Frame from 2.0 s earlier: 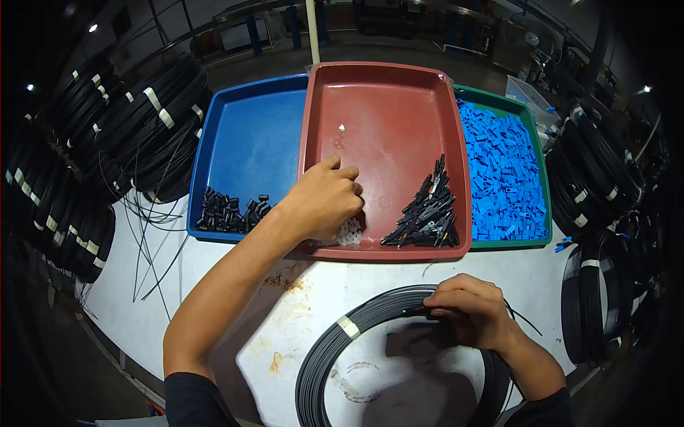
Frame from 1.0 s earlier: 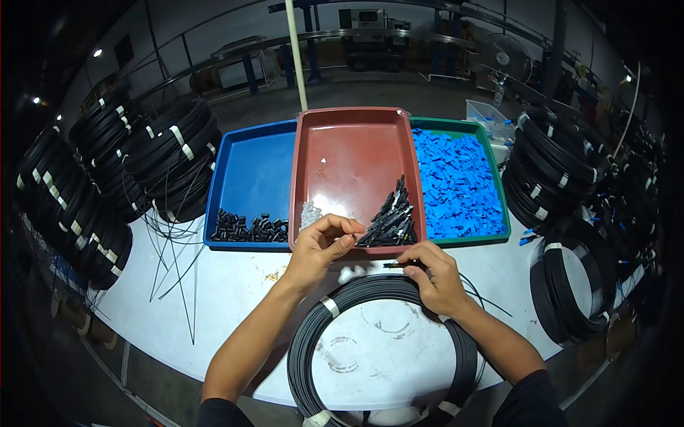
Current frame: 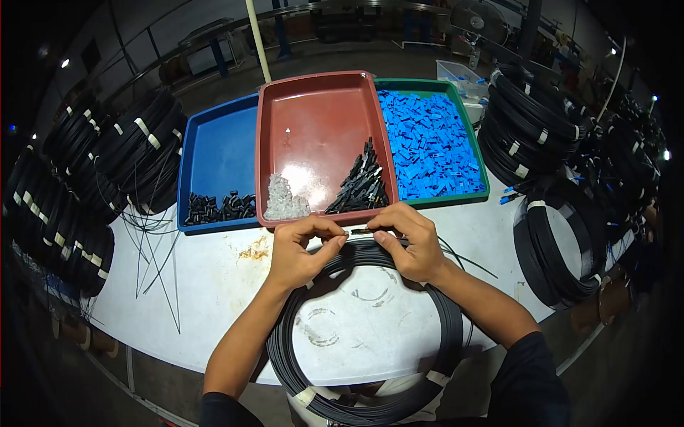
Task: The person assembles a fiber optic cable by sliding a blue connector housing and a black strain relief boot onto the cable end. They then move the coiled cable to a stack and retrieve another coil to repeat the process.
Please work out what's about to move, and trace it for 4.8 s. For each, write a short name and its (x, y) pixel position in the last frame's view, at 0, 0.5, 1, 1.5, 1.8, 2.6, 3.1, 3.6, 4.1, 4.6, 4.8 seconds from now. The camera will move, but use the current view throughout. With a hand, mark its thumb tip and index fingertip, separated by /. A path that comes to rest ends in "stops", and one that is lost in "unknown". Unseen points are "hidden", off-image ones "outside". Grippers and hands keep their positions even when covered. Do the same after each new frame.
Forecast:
black cable end with connector: (361, 231) (362, 236) (360, 235) (359, 257) (360, 259) (358, 259) (358, 254) (358, 246) (352, 245) (353, 258) hidden
small clear plastic cap: (346, 233) (349, 237) (348, 236) (349, 261) (349, 264) (348, 263) (347, 259) (347, 248) hidden hidden hidden
left hand: (339, 241)/(340, 233) (342, 241)/(342, 236) (347, 247)/(344, 227) (351, 268)/(346, 254) (354, 271)/(347, 259) (354, 271)/(347, 259) (349, 262)/(346, 252) (356, 258)/(344, 247) (324, 226)/(336, 227) (418, 199)/(416, 195) (432, 190)/(434, 186)
right hand: (378, 234)/(375, 226) (379, 236)/(374, 230) (378, 236)/(374, 225) (371, 253)/(368, 246) (372, 255)/(367, 250) (371, 255)/(368, 250) (372, 252)/(368, 247) (370, 249)/(368, 240) (367, 252)/(365, 244) (366, 260)/(365, 252) (368, 260)/(369, 253)

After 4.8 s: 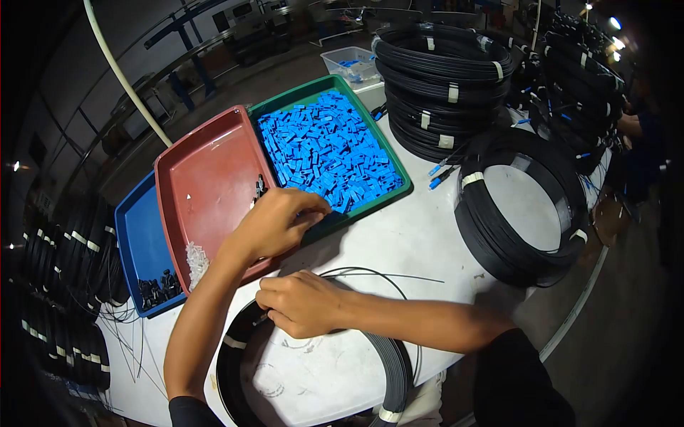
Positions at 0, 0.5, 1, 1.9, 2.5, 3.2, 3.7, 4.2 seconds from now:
black cable end with connector: hidden hidden hidden (262, 320) (244, 310) (247, 310) (250, 321) (249, 321)
blue connector housing: hidden hidden hidden (224, 252) (220, 307) (228, 314) (231, 325) (232, 321)
left hand: (321, 218)/(326, 211) (306, 183)/(318, 177) (311, 203)/(327, 200) (231, 260)/(231, 246) (233, 315)/(217, 299) (243, 319)/(236, 308) (246, 323)/(238, 317) (246, 322)/(238, 314)
right hand: (274, 316)/(274, 308) (276, 314)/(274, 308) (277, 315)/(274, 307) (273, 317)/(270, 311) (265, 313)/(253, 304) (264, 315)/(248, 310) (268, 325)/(252, 320) (267, 326)/(249, 318)

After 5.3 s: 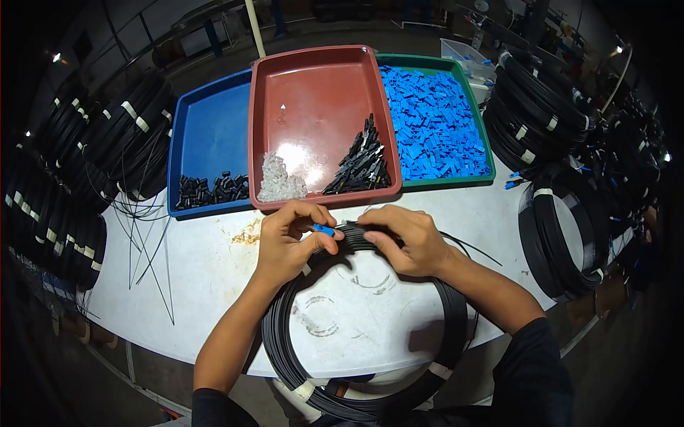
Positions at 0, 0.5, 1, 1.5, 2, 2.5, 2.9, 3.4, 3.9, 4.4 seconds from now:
black cable end with connector: (353, 224) (354, 220) (348, 229) (349, 235) (354, 236) (357, 228) (356, 235) (358, 245) stops
blue connector housing: (324, 230) (321, 228) (326, 235) (330, 239) (335, 241) (337, 237) (333, 242) (335, 249) stops
left hand: (336, 236)/(326, 220) (330, 232)/(317, 222) (337, 245)/(317, 232) (345, 255)/(321, 236) (348, 254)/(334, 239) (342, 243)/(336, 233) (340, 245)/(334, 237) (344, 255)/(337, 247) (344, 258)/(334, 252) (347, 252)/(333, 251)
right hand: (369, 239)/(362, 226) (372, 224)/(367, 215) (366, 238)/(361, 226) (364, 243)/(358, 230) (365, 242)/(371, 225) (371, 225)/(377, 214) (374, 233)/(378, 225) (373, 244)/(383, 236) stops

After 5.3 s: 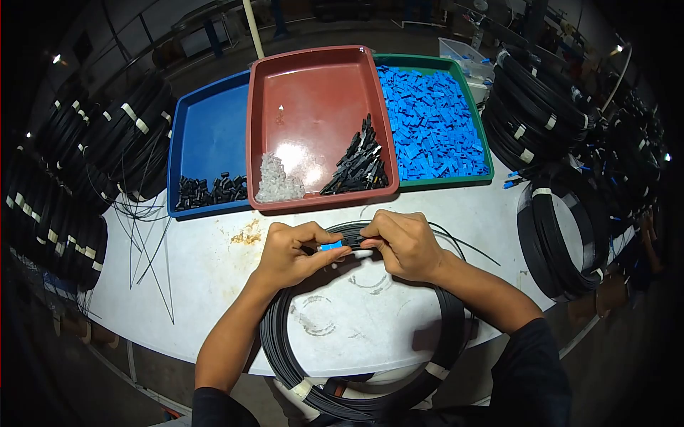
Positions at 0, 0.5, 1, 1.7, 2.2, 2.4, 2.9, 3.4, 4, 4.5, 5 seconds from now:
left hand: (343, 251)/(336, 242) (346, 248)/(338, 238) (343, 248)/(344, 235) (341, 251)/(343, 241) (341, 254)/(343, 248) (342, 256)/(345, 248) (342, 257)/(342, 251) (341, 254)/(344, 249) (344, 252)/(341, 244) (344, 261)/(345, 254) (346, 255)/(343, 250)
right hand: (363, 241)/(375, 237) (363, 240)/(373, 235) (361, 243)/(361, 234) (367, 242)/(364, 235) (364, 243)/(364, 237) (369, 243)/(366, 240) (361, 246)/(365, 239) (360, 245)/(364, 238) (371, 246)/(363, 238) (373, 245)/(369, 241) (373, 247)/(369, 247)

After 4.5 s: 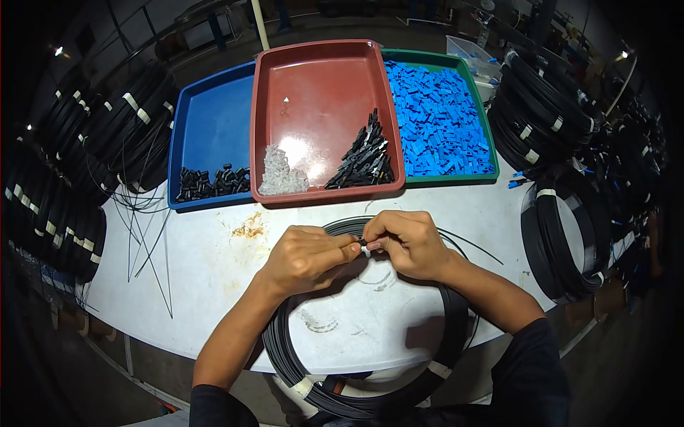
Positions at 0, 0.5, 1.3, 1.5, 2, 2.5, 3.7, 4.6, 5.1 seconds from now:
left hand: (349, 257)/(351, 250) (352, 251)/(348, 245) (351, 249)/(349, 243) (351, 255)/(349, 252) (350, 252)/(348, 246) (348, 247)/(353, 239) (354, 248)/(351, 244) (351, 253)/(353, 248) (355, 244)/(352, 237)

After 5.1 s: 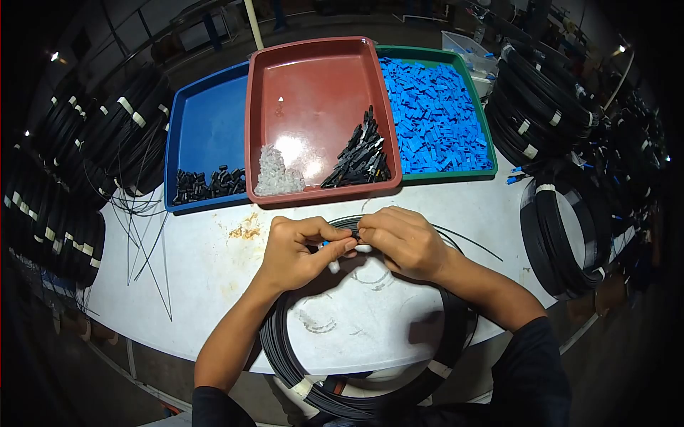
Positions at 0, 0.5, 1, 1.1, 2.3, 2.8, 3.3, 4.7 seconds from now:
left hand: (351, 244)/(348, 237) (346, 247)/(352, 245) (352, 251)/(349, 243) (347, 253)/(346, 248) (342, 248)/(343, 248) (346, 253)/(344, 252) (353, 247)/(348, 243) (340, 246)/(337, 246)

